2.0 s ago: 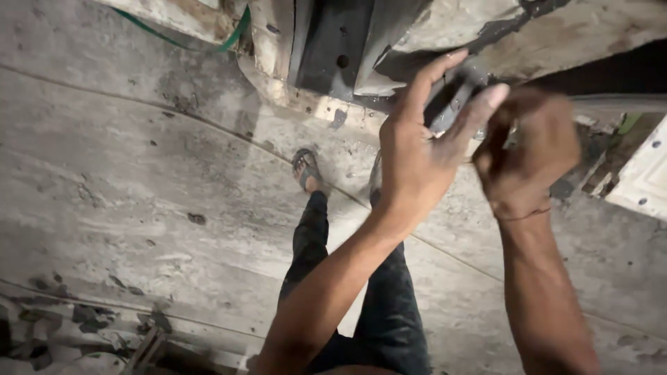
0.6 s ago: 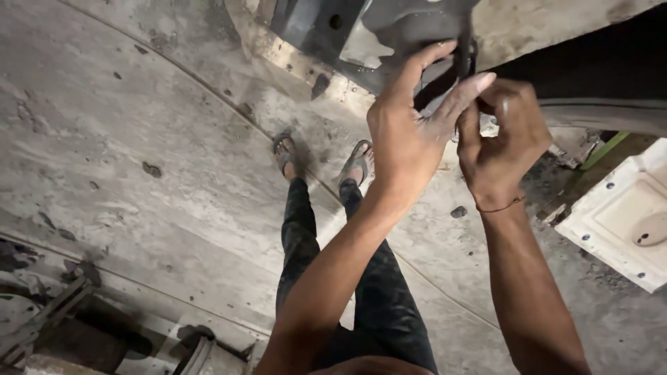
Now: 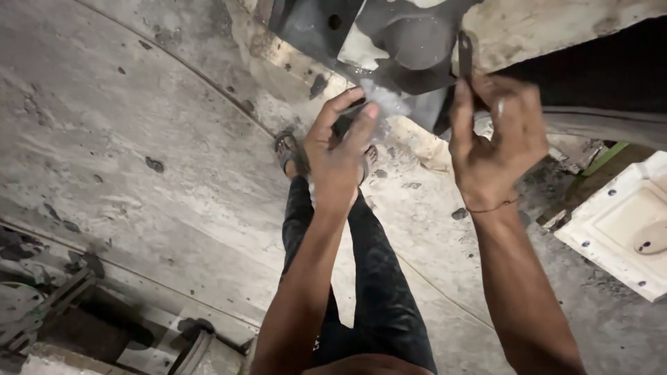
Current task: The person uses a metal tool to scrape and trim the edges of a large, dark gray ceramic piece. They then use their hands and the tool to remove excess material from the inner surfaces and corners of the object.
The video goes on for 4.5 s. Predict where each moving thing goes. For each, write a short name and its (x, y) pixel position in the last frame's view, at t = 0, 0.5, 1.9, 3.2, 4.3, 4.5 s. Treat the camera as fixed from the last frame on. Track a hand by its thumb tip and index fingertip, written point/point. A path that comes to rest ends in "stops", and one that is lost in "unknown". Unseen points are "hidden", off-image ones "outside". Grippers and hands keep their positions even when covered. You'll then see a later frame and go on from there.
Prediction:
flat metal scraper blade: (465, 65) (486, 61) (447, 92) (442, 87) (425, 87) (422, 94)
dark gray clay scrap: (373, 109) (377, 128) (397, 99) (395, 93) (381, 88) (393, 83)
left hand: (374, 112)/(366, 97) (382, 124)/(374, 114) (431, 100)/(405, 69) (410, 104)/(403, 79) (391, 92)/(379, 77) (418, 88)/(380, 70)
right hand: (464, 86)/(474, 86) (480, 90)/(485, 86) (455, 104)/(457, 107) (455, 111)/(455, 121) (438, 107)/(436, 104) (425, 109)/(425, 101)

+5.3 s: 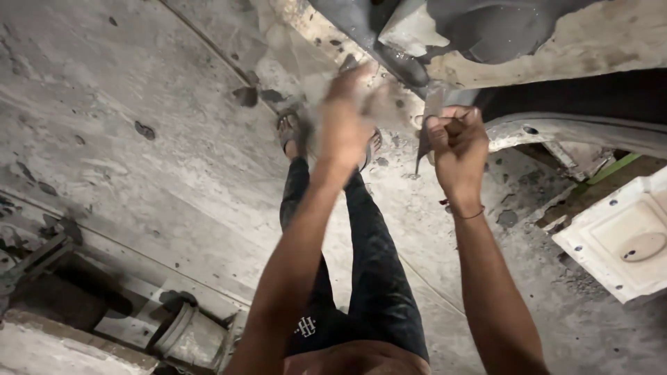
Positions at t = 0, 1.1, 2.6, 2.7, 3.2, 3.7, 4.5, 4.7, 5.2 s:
flat metal scraper blade: (428, 125) (417, 149) (435, 85) (434, 84) (406, 102) (453, 141) (441, 143) (438, 144) (354, 166)
left hand: (371, 92)/(360, 63) (429, 81)/(460, 52) (425, 96)/(429, 75) (424, 95)/(427, 75) (407, 103)/(401, 90) (339, 79)/(338, 72) (363, 131)/(364, 126) (379, 141)/(377, 133) (348, 90)/(345, 87)
right hand: (432, 122)/(441, 118) (419, 151)/(425, 146) (445, 86)/(440, 82) (443, 85)/(438, 82) (412, 102)/(410, 101) (449, 155)/(456, 152) (465, 111)/(462, 114) (441, 142)/(446, 143) (353, 169)/(355, 174)

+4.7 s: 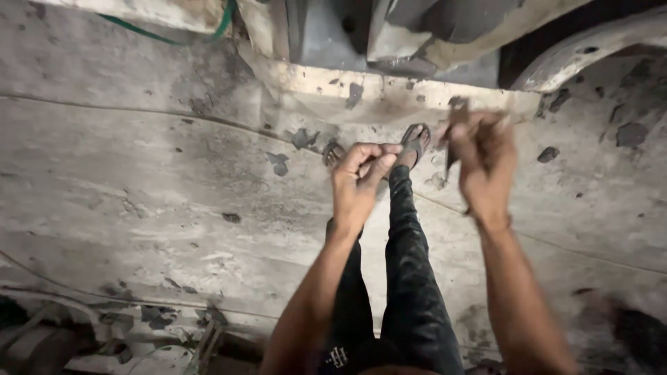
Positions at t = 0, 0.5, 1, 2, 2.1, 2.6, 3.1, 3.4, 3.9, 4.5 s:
flat metal scraper blade: (455, 130) (382, 187) (373, 104) (419, 100) (410, 93) (411, 102) (452, 115) (444, 124) (421, 108) (467, 118)
left hand: (390, 156)/(386, 149) (327, 135)/(327, 132) (331, 137)/(341, 147) (379, 165)/(372, 177) (380, 166)/(373, 176) (388, 168)/(379, 179) (387, 172)/(378, 185) (381, 170)/(373, 182) stops
right hand: (458, 127)/(463, 125) (381, 191)/(388, 193) (376, 110)/(374, 101) (430, 98)/(426, 96) (426, 96)/(424, 96) (433, 100)/(429, 98) (468, 112)/(463, 105) (458, 122)/(452, 112) (442, 107)/(439, 107) (475, 126)/(472, 124)

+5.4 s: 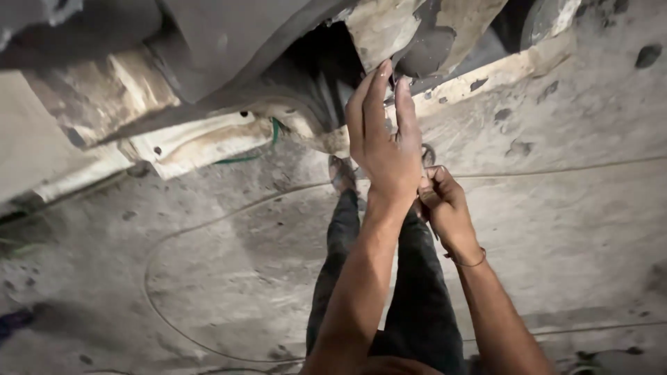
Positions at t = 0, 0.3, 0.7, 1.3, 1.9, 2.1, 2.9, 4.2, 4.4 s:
flat metal scraper blade: (423, 179) (436, 182) (443, 178) (439, 171) (433, 154) (442, 153) (439, 130) (399, 65) (404, 60)
left hand: (404, 85)/(388, 65) (387, 80)/(376, 69) (393, 145)/(393, 127) (398, 110)/(388, 98) (392, 97)/(377, 86) (393, 86)/(380, 81) (395, 85)/(384, 72) (384, 125)/(380, 132) (385, 127)/(380, 133)
right hand: (421, 182)/(417, 184) (437, 180)/(432, 186) (440, 175)/(439, 176) (436, 172)/(434, 171) (433, 149)/(428, 145) (443, 152)/(439, 152) (441, 136)/(438, 130) (411, 66)/(414, 67) (416, 59)/(417, 62)

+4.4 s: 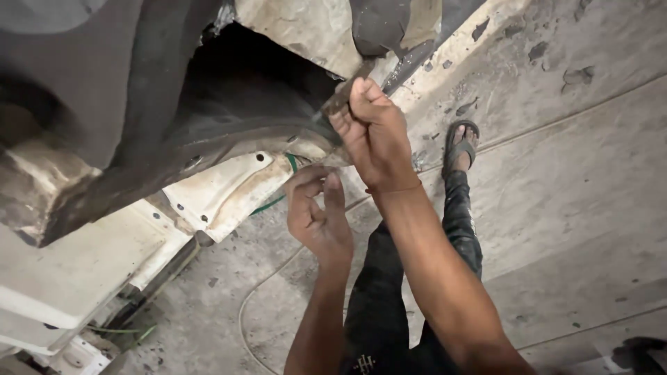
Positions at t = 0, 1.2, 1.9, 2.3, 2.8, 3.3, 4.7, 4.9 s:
flat metal scraper blade: (343, 97) (361, 72) (362, 63) (351, 37) (340, 36) (335, 51) (382, 168) (381, 170)
left hand: (335, 177)/(332, 184) (343, 181)/(337, 169) (349, 180)/(343, 168) (350, 179)/(345, 168) (351, 178)/(348, 163) (356, 170)/(351, 166) (372, 180)/(348, 146) (361, 178)/(363, 169)
right hand: (356, 91)/(356, 95) (363, 74)/(367, 67) (366, 59)/(371, 54) (362, 42)/(366, 40) (349, 38)/(352, 38) (346, 54)/(359, 59) (388, 175)/(405, 174) (386, 187)/(395, 177)

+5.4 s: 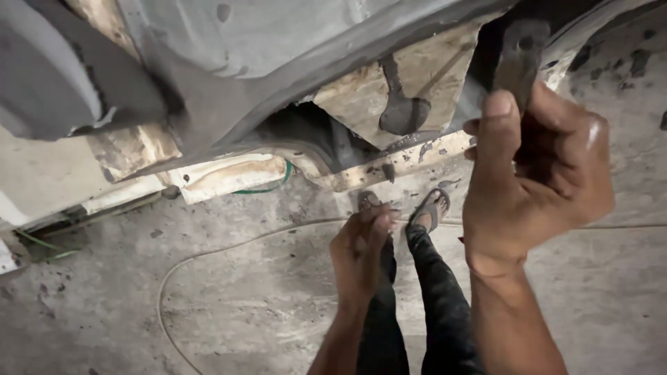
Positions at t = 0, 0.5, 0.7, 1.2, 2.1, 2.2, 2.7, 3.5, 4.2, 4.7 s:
flat metal scraper blade: (513, 78) (518, 62) (457, 75) (466, 75) (442, 163) (449, 112) (384, 141) (373, 127) (417, 116) (329, 135)
left hand: (382, 219)/(384, 209) (386, 222)/(389, 213) (387, 222)/(390, 213) (390, 221)/(393, 212) (338, 202)/(345, 190) (356, 200)/(366, 187) (339, 196)/(347, 179) (336, 120)/(358, 101) (346, 121)/(359, 108) (299, 134)/(327, 124)
right hand: (504, 101)/(510, 101) (506, 74)/(528, 77) (465, 91)/(480, 86) (453, 87)/(465, 84) (432, 169)/(435, 168) (447, 134)/(448, 130) (380, 166)/(381, 160) (408, 121)/(408, 114) (416, 128)/(409, 126) (342, 162)/(346, 147)

